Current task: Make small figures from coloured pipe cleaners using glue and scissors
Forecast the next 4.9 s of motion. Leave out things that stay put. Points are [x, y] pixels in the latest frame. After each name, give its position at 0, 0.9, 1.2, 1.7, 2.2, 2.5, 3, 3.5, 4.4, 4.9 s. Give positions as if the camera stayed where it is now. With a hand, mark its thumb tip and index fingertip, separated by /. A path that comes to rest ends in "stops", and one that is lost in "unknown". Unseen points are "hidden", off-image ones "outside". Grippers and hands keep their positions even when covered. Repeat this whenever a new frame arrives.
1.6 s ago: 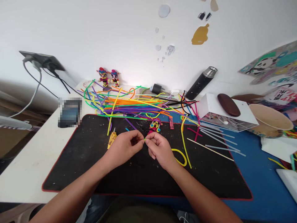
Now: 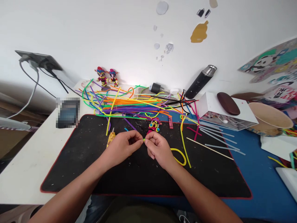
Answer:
small yellow-green pipe cleaner piece: [144, 140] [142, 141] [128, 133] [108, 129] [102, 128] [110, 122] [142, 105] [139, 109] [141, 113] [140, 113]
yellow hot glue gun: [111, 140] [111, 140] [111, 140] [111, 148] [111, 147] [140, 126] [168, 109] [168, 116] [165, 120] [164, 119]
left hand: [144, 140]/[142, 144] [140, 143]/[138, 147] [127, 136]/[125, 138] [108, 129]/[106, 132] [101, 129]/[100, 132] [111, 122]/[108, 126] [144, 105]/[139, 108] [140, 110]/[136, 112] [142, 114]/[137, 115] [142, 115]/[136, 116]
right hand: [144, 139]/[147, 141] [140, 141]/[143, 142] [140, 140]/[141, 143] [114, 164]/[118, 143] [116, 156]/[117, 147] [141, 130]/[136, 133] [167, 111]/[156, 115] [166, 116]/[157, 125] [161, 119]/[157, 135] [160, 120]/[157, 135]

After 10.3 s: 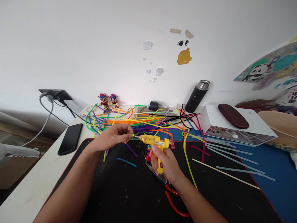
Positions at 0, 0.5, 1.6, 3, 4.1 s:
small yellow-green pipe cleaner piece: [133, 135] [133, 135] [134, 135] [118, 120] [94, 110]
yellow hot glue gun: [157, 143] [157, 143] [157, 143] hidden [109, 184]
left hand: [134, 136]/[130, 138] [134, 136]/[130, 139] [135, 135]/[130, 138] [118, 120]/[116, 124] [92, 113]/[91, 119]

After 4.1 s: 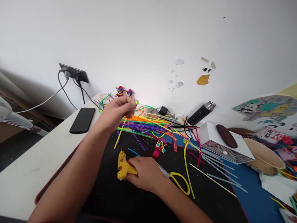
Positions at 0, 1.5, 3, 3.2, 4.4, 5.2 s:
small yellow-green pipe cleaner piece: [136, 102] [167, 132] [168, 136] stops
left hand: [135, 104]/[132, 108] [170, 133]/[164, 133] [171, 137]/[163, 137] stops
right hand: [124, 177]/[129, 166] [170, 135]/[166, 137] [171, 136]/[167, 139] [171, 136]/[167, 139] [169, 136]/[166, 140] [168, 137]/[166, 139]

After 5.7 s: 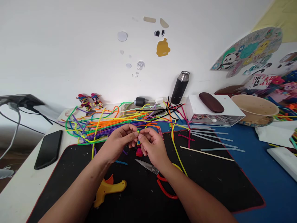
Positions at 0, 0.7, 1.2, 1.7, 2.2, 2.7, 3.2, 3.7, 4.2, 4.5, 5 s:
small yellow-green pipe cleaner piece: [138, 132] [138, 132] [139, 131] [150, 124] [149, 124] [143, 129] [136, 136] stops
multicoloured pipe cleaner figure: [139, 147] [139, 147] [139, 147] [139, 147] [143, 147] [134, 134] [124, 128] [125, 131] stops
left hand: [141, 132]/[137, 133] [142, 133]/[137, 132] [142, 133]/[137, 133] [137, 138]/[147, 135] [138, 142]/[147, 142] [128, 135]/[135, 128] [119, 128]/[130, 120] [122, 131]/[132, 122] [122, 132]/[132, 124] stops
right hand: [138, 133]/[140, 136] [138, 134]/[139, 136] [139, 133]/[141, 136] [151, 125]/[152, 127] [150, 126]/[151, 128] [143, 130]/[145, 133] [136, 136]/[140, 139] stops

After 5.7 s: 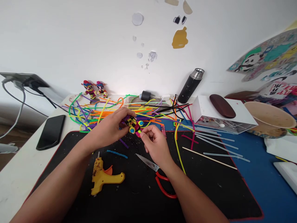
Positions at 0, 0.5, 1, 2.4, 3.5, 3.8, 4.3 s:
multicoloured pipe cleaner figure: [134, 126] [133, 126] [134, 124] [139, 118] [137, 116] stops
left hand: [127, 126]/[135, 118] [126, 127]/[135, 118] [129, 125]/[135, 103] [148, 130]/[149, 122] [142, 124]/[142, 125] [143, 124]/[142, 126] [143, 125]/[145, 124]
right hand: [140, 132]/[143, 134] [138, 133]/[138, 131] [139, 132]/[140, 132] [144, 128]/[146, 129] [144, 128]/[141, 127] stops

